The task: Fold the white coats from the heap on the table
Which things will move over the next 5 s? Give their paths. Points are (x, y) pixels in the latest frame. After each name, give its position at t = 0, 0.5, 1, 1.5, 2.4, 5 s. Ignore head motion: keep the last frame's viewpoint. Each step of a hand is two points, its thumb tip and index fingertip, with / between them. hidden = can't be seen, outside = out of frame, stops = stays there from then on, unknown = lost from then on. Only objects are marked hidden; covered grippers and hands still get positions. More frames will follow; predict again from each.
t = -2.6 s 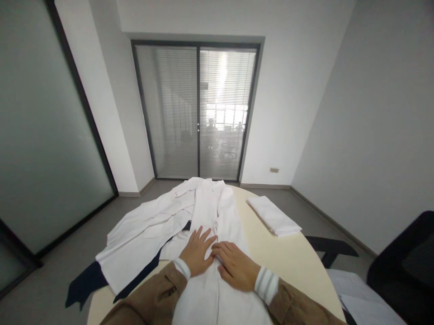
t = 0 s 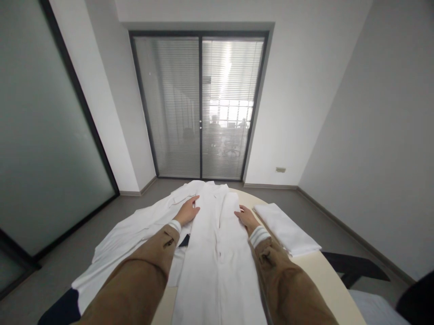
white coat: (217, 253) (218, 254) (223, 292) outside (230, 298) (235, 292)
left hand: (198, 208)/(200, 197) (200, 202)/(202, 192) (184, 258)/(187, 229) (174, 315)/(178, 309) (209, 243)/(206, 231) (206, 246)/(197, 226)
right hand: (233, 210)/(234, 206) (234, 207)/(232, 200) (256, 269)/(238, 236) (262, 303)/(254, 308) (255, 236)/(255, 234) (255, 239)/(259, 218)

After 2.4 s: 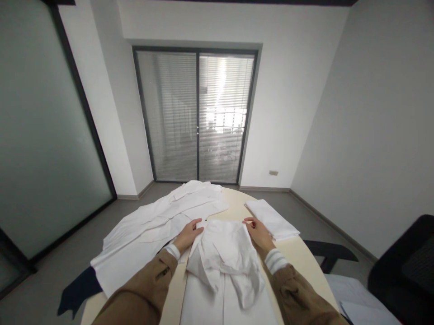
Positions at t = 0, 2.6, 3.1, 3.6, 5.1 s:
white coat: (222, 266) (227, 261) (229, 264) (230, 267) (222, 248)
left hand: (206, 227)/(203, 219) (203, 230)/(196, 215) (208, 255)/(212, 249) (209, 275)/(214, 267) (199, 241)/(196, 232)
right hand: (244, 221)/(244, 221) (243, 222)/(247, 207) unknown

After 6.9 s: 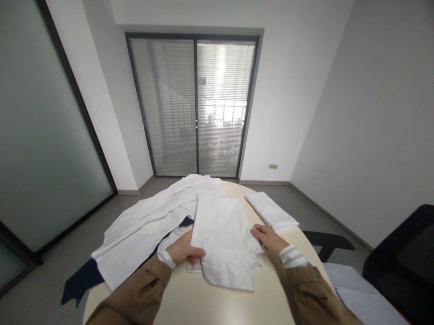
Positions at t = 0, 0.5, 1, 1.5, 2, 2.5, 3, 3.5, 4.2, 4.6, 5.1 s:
white coat: (223, 237) (223, 232) (222, 231) (223, 230) (222, 232) (222, 235) (222, 236) (226, 248) (224, 260) stops
left hand: (207, 255)/(207, 232) (207, 235)/(195, 212) (209, 235)/(198, 214) (207, 234)/(203, 221) (202, 256)/(206, 248) (197, 269)/(204, 257) (200, 265)/(196, 274) (224, 282)/(232, 250) (224, 235)/(225, 223) (216, 227)/(210, 214) (210, 224)/(204, 212)
right hand: (249, 230)/(256, 237) (248, 246)/(241, 224) (248, 252)/(242, 235) (248, 236)/(251, 233) (252, 265)/(244, 251) (254, 264)/(253, 257) (226, 258)/(220, 236) (233, 255)/(229, 249) (218, 232)/(217, 217) (231, 220)/(240, 212) (236, 219)/(243, 211)

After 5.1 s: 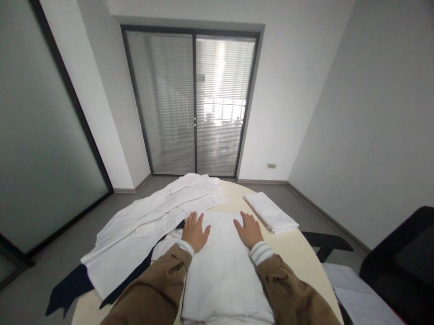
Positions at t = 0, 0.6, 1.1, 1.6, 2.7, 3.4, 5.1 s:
white coat: (222, 262) (222, 262) (222, 262) (222, 262) (223, 250) (221, 241) (218, 243)
left hand: (208, 226)/(202, 214) (221, 262)/(227, 236) (230, 305)/(243, 281) (216, 242)/(213, 225) (205, 223)/(202, 214) (199, 231)/(201, 219) (191, 227)/(185, 229)
right hand: (236, 220)/(242, 212) (225, 228)/(228, 215) (226, 227)/(229, 215) (231, 223)/(239, 213) (245, 215)/(246, 205) (241, 233)/(236, 216) unknown

